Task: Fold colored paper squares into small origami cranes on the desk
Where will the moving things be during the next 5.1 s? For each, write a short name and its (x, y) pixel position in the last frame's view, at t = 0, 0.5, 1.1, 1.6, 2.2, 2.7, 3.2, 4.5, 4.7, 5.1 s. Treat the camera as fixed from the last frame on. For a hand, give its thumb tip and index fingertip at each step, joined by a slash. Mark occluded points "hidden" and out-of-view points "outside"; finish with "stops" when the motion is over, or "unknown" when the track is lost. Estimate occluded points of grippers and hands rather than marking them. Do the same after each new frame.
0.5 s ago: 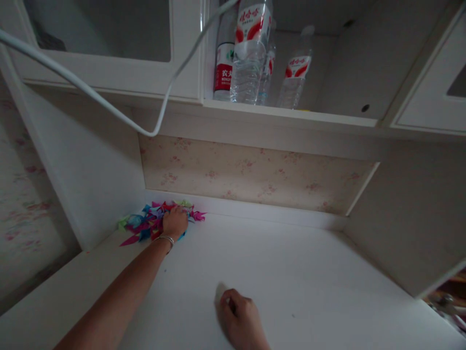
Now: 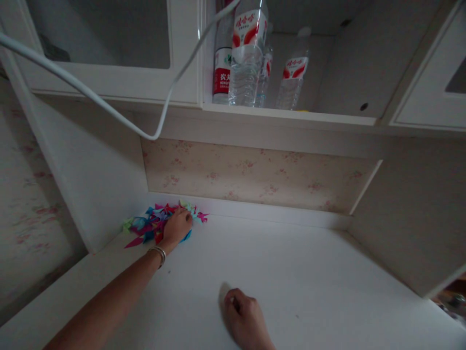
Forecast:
mint green paper crane: (191, 211) (211, 275) (210, 280) (219, 299) (219, 304) (213, 291) (211, 286) (211, 280) stops
left hand: (189, 216)/(191, 218) (207, 273)/(208, 276) (208, 278)/(210, 279) (216, 296)/(220, 299) (217, 297)/(222, 298) (211, 287)/(216, 288) (209, 282)/(212, 286) (207, 276)/(208, 279) stops
right hand: (229, 300)/(224, 305) (231, 296)/(227, 303) (228, 294)/(226, 302) (220, 313)/(223, 282) (218, 314)/(221, 292) (230, 292)/(230, 282) (229, 292)/(228, 288) (227, 295)/(224, 293) stops

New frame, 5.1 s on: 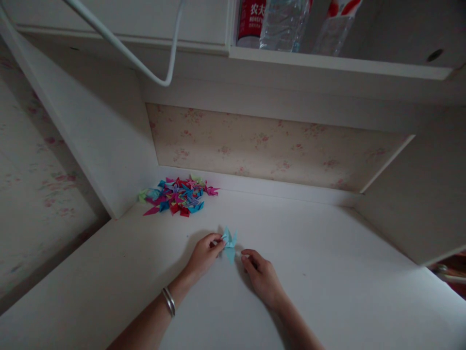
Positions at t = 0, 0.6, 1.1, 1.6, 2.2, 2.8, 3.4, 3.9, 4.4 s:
mint green paper crane: (229, 244) (233, 245) (256, 216) (274, 201) stops
right hand: (244, 256)/(241, 255) (240, 248)/(239, 236) (261, 214)/(259, 215) (277, 200)/(277, 195) (275, 196)/(275, 194) (279, 200)/(278, 195) (278, 195)/(275, 187) (204, 206)/(200, 203) (192, 205)/(190, 204)

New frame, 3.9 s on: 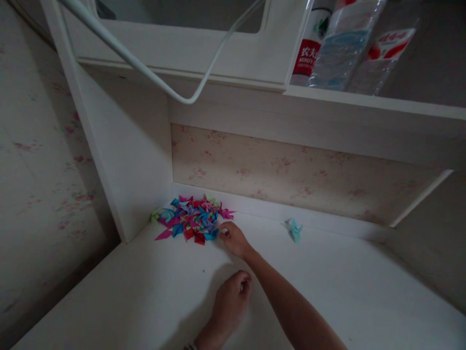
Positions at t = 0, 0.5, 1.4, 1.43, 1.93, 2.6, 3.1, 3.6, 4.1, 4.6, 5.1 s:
lavender paper crane: hidden hidden (261, 270) (262, 274) (261, 285) (267, 292) (278, 269) (291, 254) (300, 244) stops
right hand: (223, 234)/(218, 231) (210, 231)/(206, 230) (268, 278)/(262, 273) (270, 281)/(263, 277) (271, 297)/(264, 297) (279, 292)/(271, 279) (286, 271)/(280, 274) unknown

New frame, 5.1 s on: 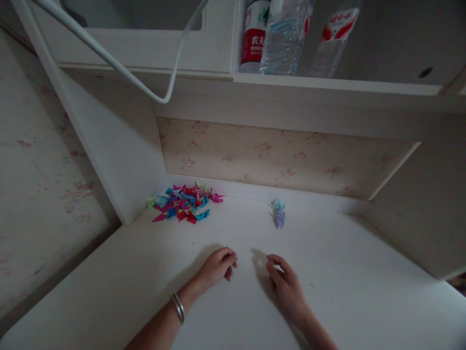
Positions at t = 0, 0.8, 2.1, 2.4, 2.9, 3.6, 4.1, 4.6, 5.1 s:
blue paper crane: (202, 215) (202, 215) (204, 214) (206, 214) (244, 219) (286, 234) (285, 232) stops
left hand: (237, 256)/(237, 264) (239, 257)/(238, 266) (199, 219)/(197, 221) (202, 219)/(200, 221) (237, 219)/(237, 220) (279, 231)/(278, 234) (280, 230)/(278, 232) (278, 230)/(277, 232) (270, 234)/(271, 236)
right hand: (270, 263)/(268, 258) (267, 267)/(263, 265) (265, 269)/(262, 266) (266, 270)/(262, 267) (266, 271)/(261, 268) (267, 274)/(261, 271) stops

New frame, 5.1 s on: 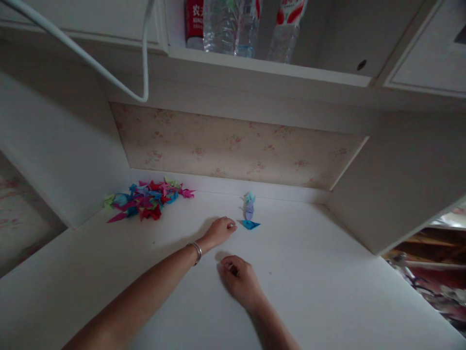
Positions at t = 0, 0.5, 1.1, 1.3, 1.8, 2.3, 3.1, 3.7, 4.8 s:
blue paper crane: (172, 197) (172, 197) (172, 197) (172, 197) (168, 200) (184, 204) (233, 231) (248, 231) (250, 232)
left hand: (235, 227)/(236, 229) (188, 251)/(175, 266) (185, 250)/(173, 264) (184, 248)/(172, 261) (186, 245)/(177, 262) (185, 245)/(179, 262) (186, 248)/(179, 265) (188, 251)/(179, 267) (188, 251)/(181, 268)
right hand: (225, 269)/(221, 268) (222, 267)/(221, 266) (202, 225)/(200, 224) (180, 213)/(179, 208) (162, 205)/(168, 199) (174, 207)/(183, 198) (242, 235)/(237, 233) (261, 235)/(254, 231) (264, 237)/(261, 230)

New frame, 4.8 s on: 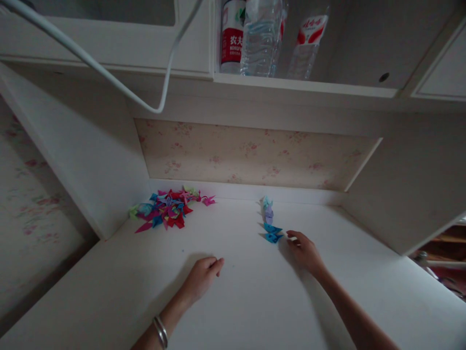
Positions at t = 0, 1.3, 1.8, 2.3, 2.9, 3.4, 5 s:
blue paper crane: (157, 221) (157, 221) (157, 221) (156, 223) (144, 221) (241, 243) (278, 250)
left hand: (223, 258)/(216, 275) (223, 261)/(217, 276) (203, 241)/(199, 254) (153, 230)/(152, 227) (138, 225)/(138, 229) (231, 242)/(231, 246) (271, 250)/(279, 241)
right hand: (290, 241)/(285, 235) (275, 249)/(270, 242) (269, 252)/(268, 256) (270, 251)/(268, 254) (271, 251)/(268, 253) (298, 238)/(293, 237) (294, 236)/(290, 237)

